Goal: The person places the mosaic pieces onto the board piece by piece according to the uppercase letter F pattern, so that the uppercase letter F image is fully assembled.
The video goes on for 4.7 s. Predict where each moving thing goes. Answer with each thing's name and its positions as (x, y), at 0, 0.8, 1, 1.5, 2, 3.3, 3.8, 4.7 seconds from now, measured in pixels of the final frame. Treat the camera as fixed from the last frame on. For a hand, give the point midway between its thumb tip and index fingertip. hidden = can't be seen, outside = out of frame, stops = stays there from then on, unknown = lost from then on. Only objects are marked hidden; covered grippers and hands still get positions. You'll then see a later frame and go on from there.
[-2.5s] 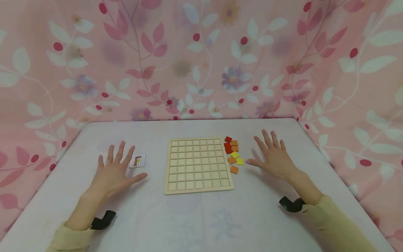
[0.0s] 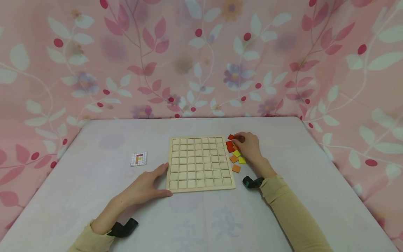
red square mosaic tile: (231, 138) (232, 138) (232, 138) (233, 137) (230, 135) (208, 137) (206, 142) (206, 145)
right hand: (233, 138) (233, 138) (233, 138) (234, 137) (231, 135) (209, 136) (207, 141) (206, 145)

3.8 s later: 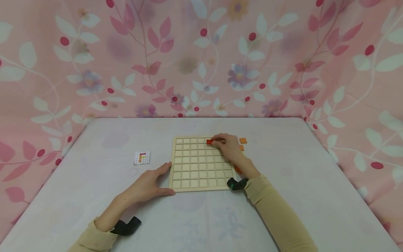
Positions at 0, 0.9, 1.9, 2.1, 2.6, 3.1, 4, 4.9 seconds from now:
right hand: (211, 141) (209, 145) (209, 145) (209, 145) (209, 145) (211, 142) (234, 139) (236, 141)

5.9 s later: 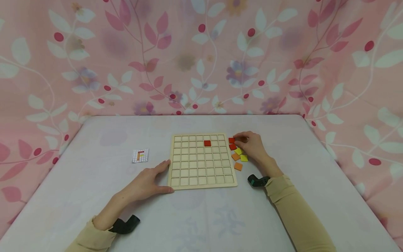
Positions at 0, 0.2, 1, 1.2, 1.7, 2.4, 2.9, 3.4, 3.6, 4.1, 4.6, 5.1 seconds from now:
red square mosaic tile: (232, 141) (232, 141) (232, 141) (232, 141) (232, 141) (230, 138) (218, 137) (207, 139) (204, 140) (201, 142) stops
right hand: (234, 140) (234, 140) (233, 140) (233, 141) (234, 140) (231, 137) (219, 137) (208, 139) (205, 139) (201, 142) stops

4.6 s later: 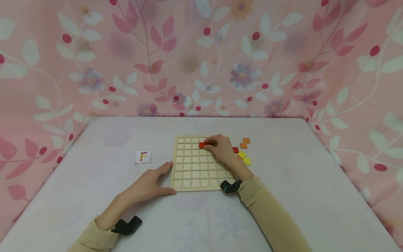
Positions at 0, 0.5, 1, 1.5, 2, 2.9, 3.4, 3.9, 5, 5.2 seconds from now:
right hand: (203, 145) (203, 144) (203, 144) (203, 145) (204, 144) (233, 141) (239, 145) (240, 146) (237, 150) (237, 149)

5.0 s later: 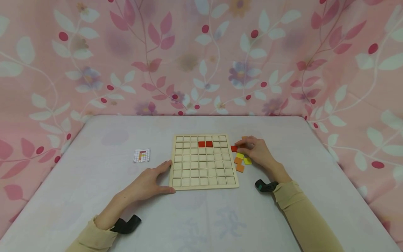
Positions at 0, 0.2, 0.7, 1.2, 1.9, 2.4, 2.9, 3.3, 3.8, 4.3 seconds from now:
red square mosaic tile: (234, 148) (234, 148) (234, 148) (234, 148) (235, 148) (235, 146) (233, 142) (225, 140) (210, 139) (203, 139)
right hand: (236, 148) (235, 148) (236, 148) (236, 148) (235, 148) (236, 146) (234, 143) (226, 140) (211, 139) (203, 139)

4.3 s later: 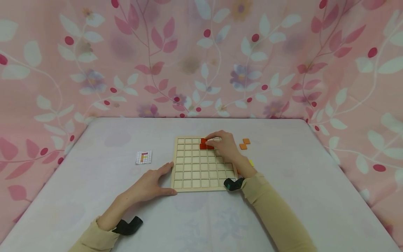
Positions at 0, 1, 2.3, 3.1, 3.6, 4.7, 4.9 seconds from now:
red square mosaic tile: (204, 141) (197, 143) (195, 147) stops
right hand: (205, 141) (197, 143) (195, 146) (195, 145) (196, 145) (231, 137) (240, 137)

